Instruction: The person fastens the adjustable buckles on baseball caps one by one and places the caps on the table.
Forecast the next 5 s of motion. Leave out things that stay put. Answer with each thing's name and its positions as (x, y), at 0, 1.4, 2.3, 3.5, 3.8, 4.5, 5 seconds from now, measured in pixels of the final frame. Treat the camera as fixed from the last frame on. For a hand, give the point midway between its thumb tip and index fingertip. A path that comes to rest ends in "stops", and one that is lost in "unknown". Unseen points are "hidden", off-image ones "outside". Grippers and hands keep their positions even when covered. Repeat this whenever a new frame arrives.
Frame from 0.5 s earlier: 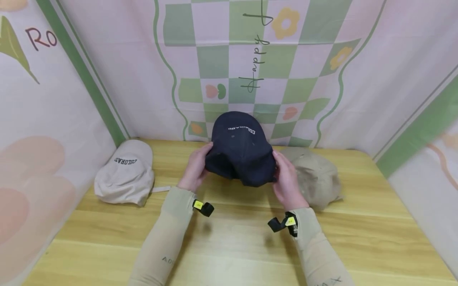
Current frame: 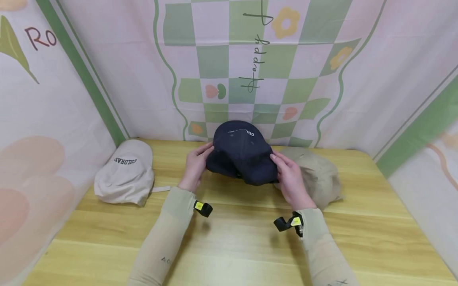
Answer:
navy baseball cap: (242, 153) (252, 167) (255, 168) (251, 170) stops
left hand: (224, 144) (240, 160) (243, 159) (235, 156) (232, 150) (217, 136) (196, 128)
right hand: (281, 152) (290, 167) (292, 169) (286, 163) (285, 157) (274, 145) (267, 138)

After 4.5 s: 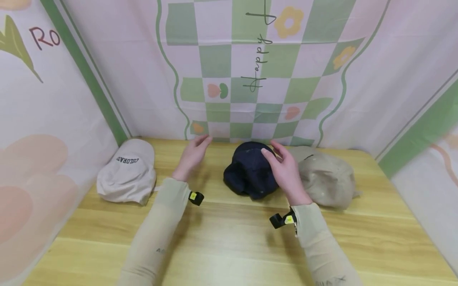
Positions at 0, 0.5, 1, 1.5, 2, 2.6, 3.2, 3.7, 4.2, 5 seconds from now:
white baseball cap with black lettering: (128, 172) (128, 172) (128, 172) (128, 172) (128, 172) (128, 172) (137, 170) (148, 170) (154, 172) (163, 173)
left hand: (219, 135) (198, 127) (174, 124) (150, 119) (132, 124) (127, 147) (136, 164) (143, 170) (147, 167) (153, 158)
right hand: (277, 145) (269, 138) (253, 137) (236, 133) (218, 139) (201, 158) (193, 170) (195, 172) (192, 175) (190, 174)

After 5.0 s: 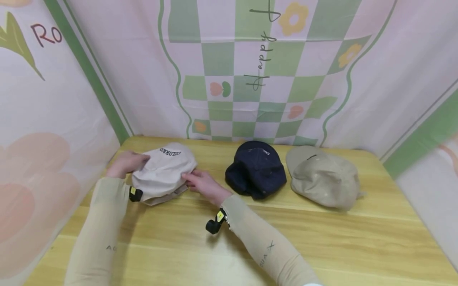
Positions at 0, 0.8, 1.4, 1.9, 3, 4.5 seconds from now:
white baseball cap with black lettering: (164, 172) (175, 163) (191, 159) (198, 159) (205, 157) (206, 143)
left hand: (154, 157) (163, 143) (177, 144) (185, 148) (195, 179) (194, 151)
right hand: (192, 173) (202, 158) (220, 148) (227, 144) (232, 140) (229, 151)

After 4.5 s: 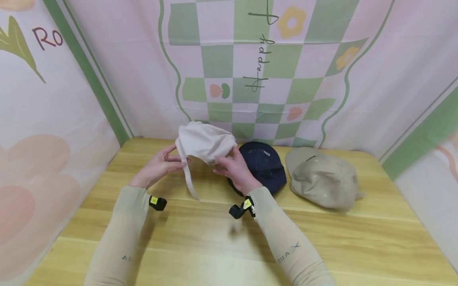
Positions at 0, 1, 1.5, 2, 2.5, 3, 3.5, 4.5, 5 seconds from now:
white baseball cap with black lettering: (205, 144) (209, 137) (213, 134) (214, 134) (216, 132) (216, 139) (216, 140) (213, 137) (213, 136)
left hand: (194, 153) (199, 156) (202, 147) (205, 149) (206, 147) (210, 152) (215, 152) (216, 148) (218, 148)

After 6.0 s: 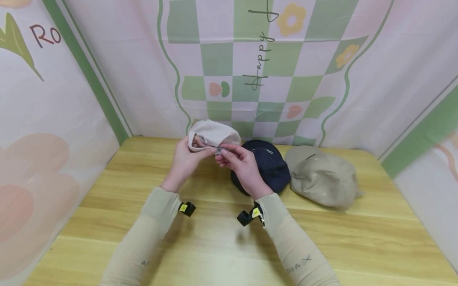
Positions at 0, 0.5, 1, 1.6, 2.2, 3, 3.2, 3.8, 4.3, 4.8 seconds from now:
left hand: (219, 148) (222, 148) (224, 148) (224, 148) (221, 148) (224, 148) (226, 148) (221, 145) (206, 134) (206, 134)
right hand: (230, 149) (231, 147) (231, 148) (231, 148) (231, 148) (233, 149) (233, 151) (235, 155) (243, 151) (251, 149)

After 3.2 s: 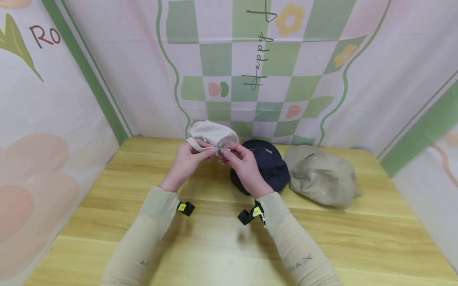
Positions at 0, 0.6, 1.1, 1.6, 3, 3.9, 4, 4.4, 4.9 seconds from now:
left hand: (225, 148) (220, 145) (205, 134) (205, 134) (210, 136) (216, 138) (216, 139) (218, 140) (221, 141)
right hand: (232, 150) (235, 155) (242, 150) (250, 148) (258, 148) (246, 151) (248, 150) (252, 152) (253, 150)

